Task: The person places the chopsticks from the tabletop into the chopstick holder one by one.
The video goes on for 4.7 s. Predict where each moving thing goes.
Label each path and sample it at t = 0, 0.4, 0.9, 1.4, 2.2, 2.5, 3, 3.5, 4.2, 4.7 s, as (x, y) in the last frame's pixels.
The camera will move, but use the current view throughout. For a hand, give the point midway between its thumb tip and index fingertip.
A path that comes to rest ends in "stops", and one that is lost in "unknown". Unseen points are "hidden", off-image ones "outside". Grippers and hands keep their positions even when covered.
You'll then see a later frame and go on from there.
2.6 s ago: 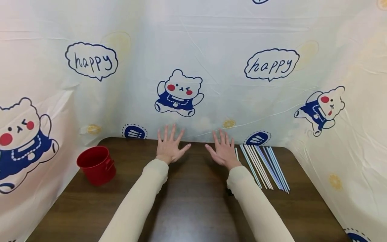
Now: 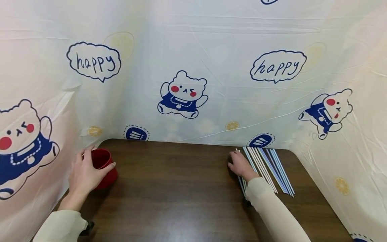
red cup-shaped chopstick holder: (102, 169) (100, 168) (101, 168) (106, 168) (133, 164) (146, 164) (163, 166) (179, 167) (191, 167) (196, 170)
lavender-blue chopstick: (239, 179) (235, 173) (234, 175) (236, 175) (232, 175) (232, 174) (231, 171) (230, 164) (220, 144) (212, 137)
left hand: (97, 155) (91, 159) (94, 161) (99, 160) (126, 158) (140, 158) (155, 162) (172, 163) (185, 164) (191, 167)
right hand: (224, 159) (226, 160) (226, 162) (228, 164) (226, 162) (227, 159) (227, 154) (226, 147) (218, 126) (212, 120)

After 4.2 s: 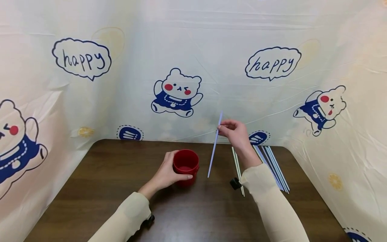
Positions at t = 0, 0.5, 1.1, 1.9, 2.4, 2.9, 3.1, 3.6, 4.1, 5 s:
red cup-shaped chopstick holder: (186, 167) (192, 170) (194, 172) stops
lavender-blue chopstick: (215, 145) (208, 137) (205, 143) (203, 154) (202, 157) (197, 157) stops
left hand: (181, 164) (186, 167) (190, 167) (191, 168) stops
right hand: (213, 125) (207, 119) (202, 130) (199, 142) (198, 144) (203, 140) (207, 138) (221, 143) (226, 151) (225, 160)

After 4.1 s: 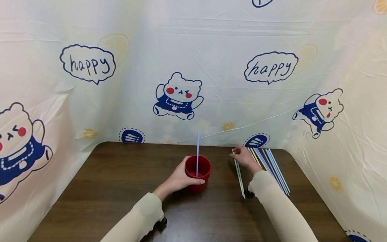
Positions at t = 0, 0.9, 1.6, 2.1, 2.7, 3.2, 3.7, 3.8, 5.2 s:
pale green chopstick: (238, 173) (233, 173) (225, 173) (224, 165) (223, 146) (221, 138) (211, 144) (210, 146) (196, 158)
right hand: (227, 153) (226, 162) (221, 164) (221, 155) (221, 136) (218, 128) (208, 136) (206, 138) (195, 151)

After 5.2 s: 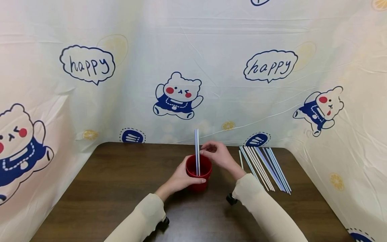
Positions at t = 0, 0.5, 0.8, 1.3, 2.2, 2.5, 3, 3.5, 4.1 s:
pale green chopstick: (242, 163) (242, 163) (242, 163) (242, 163) (242, 173) (240, 174) (236, 174) (233, 174) (226, 162)
right hand: (196, 151) (211, 141) (220, 143) (230, 150) (234, 160) (233, 162) (231, 164) (228, 164) (224, 151)

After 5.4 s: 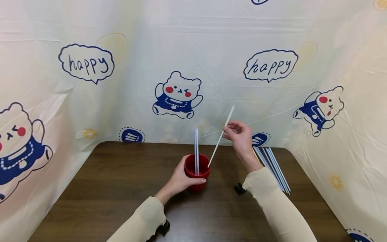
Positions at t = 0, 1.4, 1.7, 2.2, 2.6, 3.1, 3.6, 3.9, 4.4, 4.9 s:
pale green chopstick: (221, 136) (203, 153) (203, 155) (202, 155) stops
right hand: (220, 126) (198, 146) (197, 148) (197, 148) (201, 145) (219, 138) (233, 146) (235, 151) (236, 156) (235, 158)

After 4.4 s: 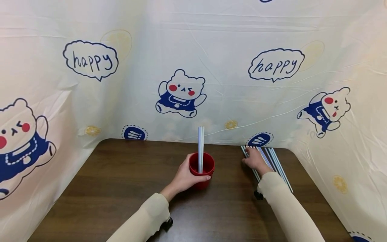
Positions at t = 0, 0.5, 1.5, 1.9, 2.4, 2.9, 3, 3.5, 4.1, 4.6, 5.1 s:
light blue chopstick: (253, 169) (247, 170) (233, 169) (228, 166) (228, 144) (224, 135) (223, 136) (220, 134) (210, 146) (204, 154) (203, 155)
right hand: (239, 156) (238, 158) (228, 163) (224, 158) (225, 137) (220, 126) (219, 127) (216, 127) (204, 143) (198, 149) (201, 148)

